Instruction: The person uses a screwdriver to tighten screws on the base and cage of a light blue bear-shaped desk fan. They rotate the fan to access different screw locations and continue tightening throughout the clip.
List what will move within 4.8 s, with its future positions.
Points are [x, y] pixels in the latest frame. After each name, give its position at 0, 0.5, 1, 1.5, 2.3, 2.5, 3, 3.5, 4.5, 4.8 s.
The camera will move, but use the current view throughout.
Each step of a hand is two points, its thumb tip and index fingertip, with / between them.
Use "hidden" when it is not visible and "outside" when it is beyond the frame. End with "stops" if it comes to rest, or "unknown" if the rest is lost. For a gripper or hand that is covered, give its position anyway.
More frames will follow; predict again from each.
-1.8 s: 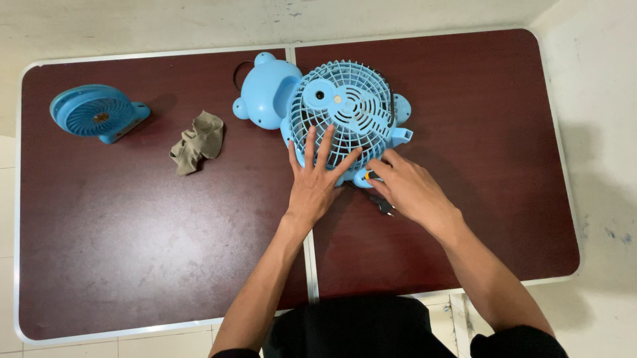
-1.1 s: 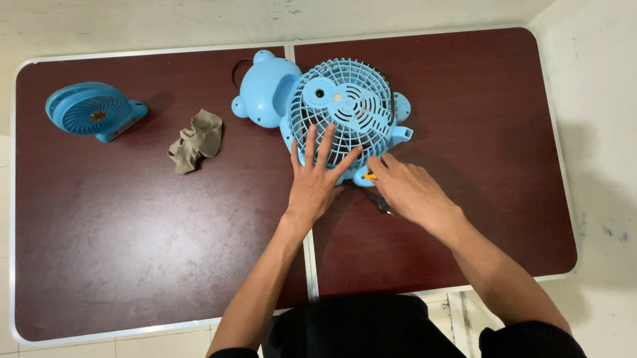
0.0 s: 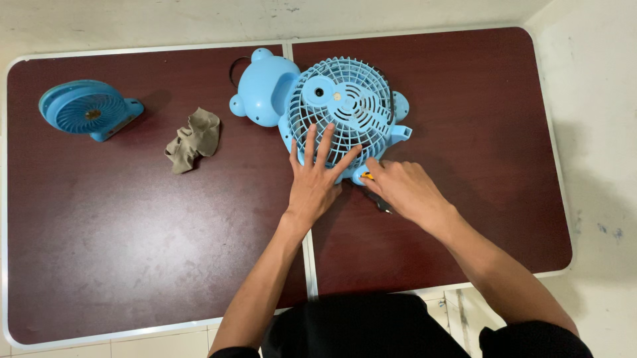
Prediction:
left hand: [335, 184]/[360, 147] [336, 184]/[361, 147] [346, 175]/[359, 148] stops

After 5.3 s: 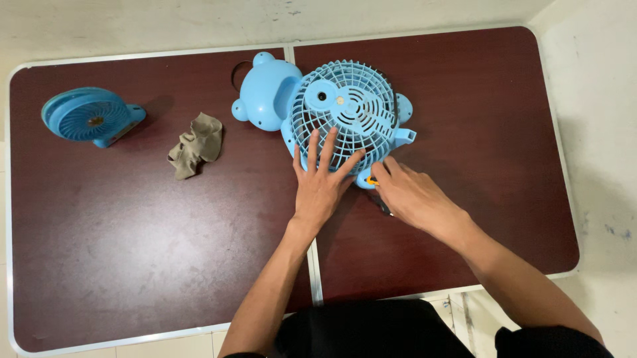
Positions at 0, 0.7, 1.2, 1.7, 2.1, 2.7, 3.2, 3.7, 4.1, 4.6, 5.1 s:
right hand: [380, 190]/[381, 173] [373, 190]/[387, 177] [382, 185]/[381, 171] [387, 187]/[384, 176] [387, 187]/[384, 176] [387, 187]/[382, 172] [380, 188]/[381, 174] [375, 188]/[380, 174] [374, 184]/[381, 170] [374, 185]/[380, 173] [368, 185]/[379, 170]

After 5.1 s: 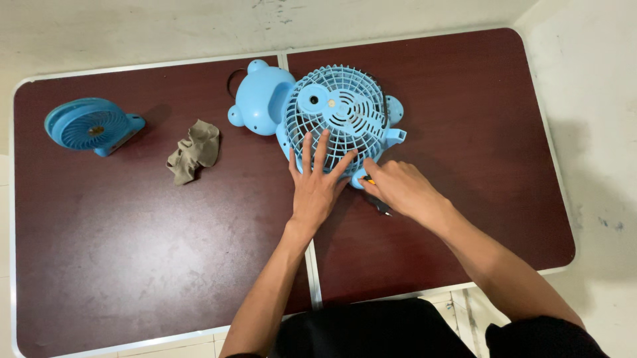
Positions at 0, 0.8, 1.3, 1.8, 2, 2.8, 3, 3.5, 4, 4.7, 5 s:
orange and black screwdriver: [370, 181] [370, 174] [410, 148] [406, 132] [403, 136] [390, 165] [381, 179] [378, 177] [377, 177] [372, 178] [364, 183]
left hand: [348, 180]/[355, 151] [345, 180]/[353, 150] [353, 178]/[349, 147] [362, 175]/[349, 149] [361, 174]/[346, 148] [348, 188]/[336, 144] [351, 189]/[336, 144] [349, 191]/[335, 146] [349, 190]/[339, 139] stops
right hand: [362, 185]/[372, 170] [363, 183]/[375, 171] [410, 156]/[409, 138] [408, 138]/[403, 130] [406, 143]/[402, 137] [389, 171]/[395, 160] [378, 185]/[380, 176] [375, 183]/[376, 173] [375, 183]/[376, 174] [368, 183]/[370, 175] [370, 191]/[365, 177]

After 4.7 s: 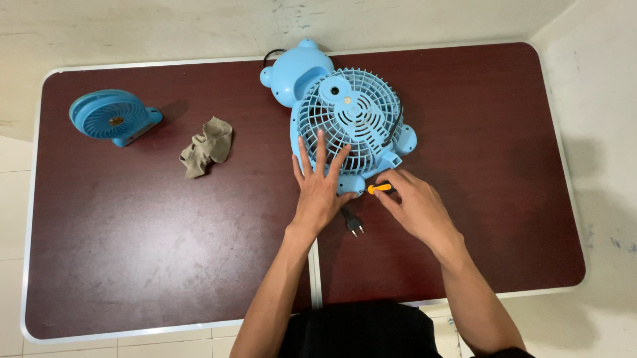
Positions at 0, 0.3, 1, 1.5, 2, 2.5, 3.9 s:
orange and black screwdriver: [380, 188] [372, 192] [364, 192] [364, 193] [365, 191] [369, 188] [371, 189]
right hand: [376, 193]/[379, 184] [378, 201]/[373, 186] [363, 200]/[368, 187] [368, 200]/[377, 191] [366, 199]/[370, 185] [378, 197]/[369, 184] [372, 197]/[372, 184]

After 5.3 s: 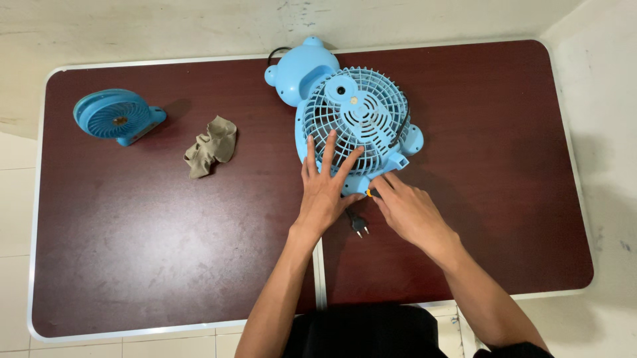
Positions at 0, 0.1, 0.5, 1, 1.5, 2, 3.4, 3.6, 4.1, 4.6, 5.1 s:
orange and black screwdriver: [373, 192] [373, 192] [376, 192] [375, 192] [372, 193] [369, 192] [365, 190] [366, 188] [366, 190] [370, 187] [418, 155]
right hand: [375, 201]/[376, 187] [375, 200]/[375, 187] [376, 201]/[376, 187] [375, 200]/[375, 188] [373, 201]/[376, 189] [368, 201]/[375, 187] [369, 193]/[368, 181] [362, 198]/[375, 185] [363, 199]/[373, 183] [362, 192]/[373, 183] [411, 163]/[419, 149]

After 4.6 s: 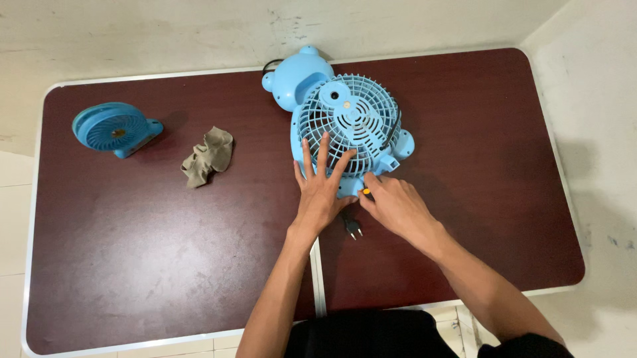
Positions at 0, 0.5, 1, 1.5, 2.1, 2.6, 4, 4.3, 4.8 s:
orange and black screwdriver: [367, 190] [411, 157] [380, 185] [371, 188] [378, 178] [390, 178] [378, 187] stops
left hand: [355, 201]/[355, 152] [355, 205]/[353, 154] [351, 204]/[354, 153] [352, 198]/[354, 158] [348, 185]/[350, 163] [358, 177]/[361, 164] [348, 173]/[352, 165] [352, 174]/[354, 165] [354, 177]/[354, 170]
right hand: [359, 195]/[370, 186] [406, 163]/[413, 151] [374, 190]/[377, 182] [361, 192]/[364, 185] [366, 180]/[371, 174] [371, 181]/[373, 176] [361, 192]/[360, 182] stops

